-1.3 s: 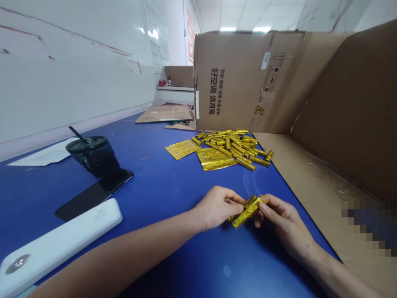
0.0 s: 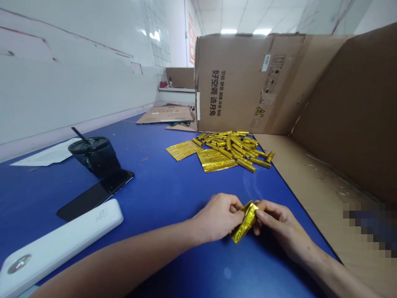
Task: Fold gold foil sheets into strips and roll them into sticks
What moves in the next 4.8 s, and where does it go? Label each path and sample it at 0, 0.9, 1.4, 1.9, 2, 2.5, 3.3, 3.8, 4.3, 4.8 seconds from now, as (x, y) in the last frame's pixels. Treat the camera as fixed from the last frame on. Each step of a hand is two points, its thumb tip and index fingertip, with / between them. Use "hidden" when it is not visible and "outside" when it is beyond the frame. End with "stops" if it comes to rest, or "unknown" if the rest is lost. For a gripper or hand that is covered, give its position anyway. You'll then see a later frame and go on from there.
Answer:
left hand: (244, 213)/(244, 217) (246, 214)/(247, 216) (242, 219)/(249, 222) (241, 218)/(251, 206) (242, 218)/(252, 210) (243, 214)/(262, 216) (246, 212)/(251, 213) (244, 214)/(251, 214) (246, 215)/(257, 214) (251, 218)/(259, 215)
right hand: (257, 210)/(257, 223) (249, 212)/(253, 223) (254, 204)/(259, 215) (252, 210)/(256, 218) (252, 213)/(255, 222) (253, 217)/(257, 228) (254, 220)/(256, 221) (250, 214)/(254, 222) (252, 212)/(259, 222) (253, 214)/(259, 225)

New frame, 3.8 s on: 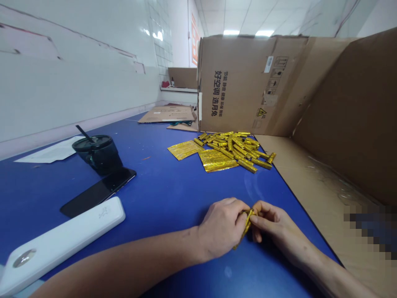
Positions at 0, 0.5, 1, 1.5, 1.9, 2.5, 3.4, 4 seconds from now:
folded gold foil strip: (247, 224) (250, 220) (253, 222) (253, 221) (255, 219) (257, 218) (251, 211) (249, 211)
left hand: (244, 214)/(252, 215) (247, 215)/(258, 214) (251, 219)/(259, 215) (241, 220)/(261, 214) (245, 226)/(266, 217) (251, 230)/(269, 226) (239, 210)/(249, 204) (249, 211)/(255, 206)
right hand: (250, 214)/(254, 222) (253, 212)/(259, 222) (253, 214)/(259, 225) (256, 204)/(259, 216) (257, 202)/(258, 213) (261, 198)/(261, 211) (261, 201)/(262, 199) (259, 204)/(256, 205)

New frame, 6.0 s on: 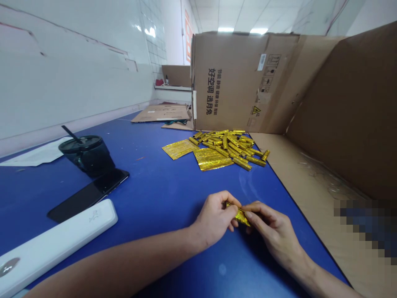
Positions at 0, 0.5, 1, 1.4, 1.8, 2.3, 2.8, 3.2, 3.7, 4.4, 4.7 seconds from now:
folded gold foil strip: (241, 215) (241, 206) (240, 208) (241, 208) (243, 205) (241, 208) (247, 209) stops
left hand: (237, 207)/(240, 208) (239, 202)/(236, 202) (240, 203)/(238, 205) (239, 206)/(238, 198) (238, 202)/(236, 198) (230, 207)/(241, 205) (228, 203)/(246, 196) (233, 203)/(246, 200) (239, 202)/(240, 206) (239, 206)/(240, 206) (238, 207)/(239, 209)
right hand: (246, 213)/(239, 214) (253, 207)/(247, 206) (249, 211)/(242, 208) (248, 210)/(242, 209) (250, 205)/(246, 206) (247, 209)/(242, 209) (251, 203)/(248, 207) (251, 201)/(249, 206) (251, 204)/(249, 205) (253, 209)/(248, 204) (255, 206)/(249, 204)

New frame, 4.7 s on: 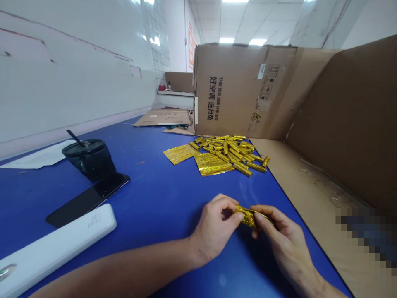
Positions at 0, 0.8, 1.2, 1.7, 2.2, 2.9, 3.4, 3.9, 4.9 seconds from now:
folded gold foil strip: (247, 217) (248, 213) (246, 213) (245, 215) (243, 218) (239, 211) (244, 215) (241, 210) (246, 220)
left hand: (239, 215)/(240, 217) (239, 211)/(242, 216) (240, 209)/(238, 208) (238, 211)/(237, 208) (239, 209)/(236, 209) (230, 200)/(225, 195) (241, 211)/(244, 207) (238, 207)/(240, 205) (246, 218)/(255, 213)
right hand: (256, 214)/(250, 212) (257, 216)/(253, 209) (255, 219)/(247, 206) (251, 221)/(243, 206) (250, 227)/(239, 211) (247, 220)/(245, 212) (252, 213)/(249, 217) (255, 210)/(249, 215) (250, 216)/(251, 223)

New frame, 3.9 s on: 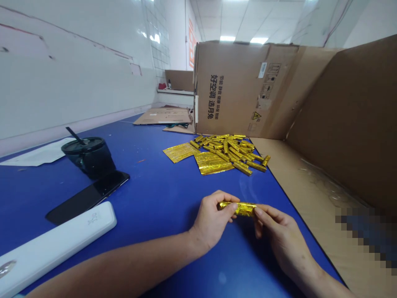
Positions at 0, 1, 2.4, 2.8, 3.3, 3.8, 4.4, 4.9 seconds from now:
folded gold foil strip: (241, 209) (246, 219) (243, 219) (242, 224) (239, 224) (241, 214) (243, 214) (244, 214)
left hand: (237, 205)/(240, 203) (245, 216)/(254, 211) (246, 221)/(258, 212) (246, 229)/(257, 216) (246, 226)/(258, 222) (248, 216)/(246, 214) (244, 207)/(243, 208) (242, 206)/(240, 207)
right hand: (255, 208)/(248, 213) (250, 214)/(251, 221) (250, 216)/(251, 226) (249, 218)/(249, 224) (248, 217)/(251, 223) (253, 212)/(250, 210) (253, 215)/(249, 208) (253, 213)/(246, 209)

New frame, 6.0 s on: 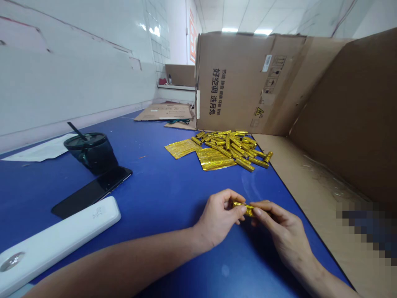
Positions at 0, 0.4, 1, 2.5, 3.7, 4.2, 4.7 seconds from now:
folded gold foil strip: (247, 209) (249, 209) (245, 204) (245, 206) (242, 202) (246, 202) (245, 203)
left hand: (247, 208)/(246, 203) (247, 207)/(244, 203) (240, 194)/(240, 196) (245, 206)/(245, 203) (238, 194)/(237, 192) (241, 199)/(239, 194) (241, 198)/(239, 195)
right hand: (254, 211)/(248, 210) (254, 212)/(249, 203) (255, 208)/(249, 201) (252, 211)/(246, 204) (256, 203)/(251, 195) (254, 206)/(249, 200) (252, 205)/(247, 201)

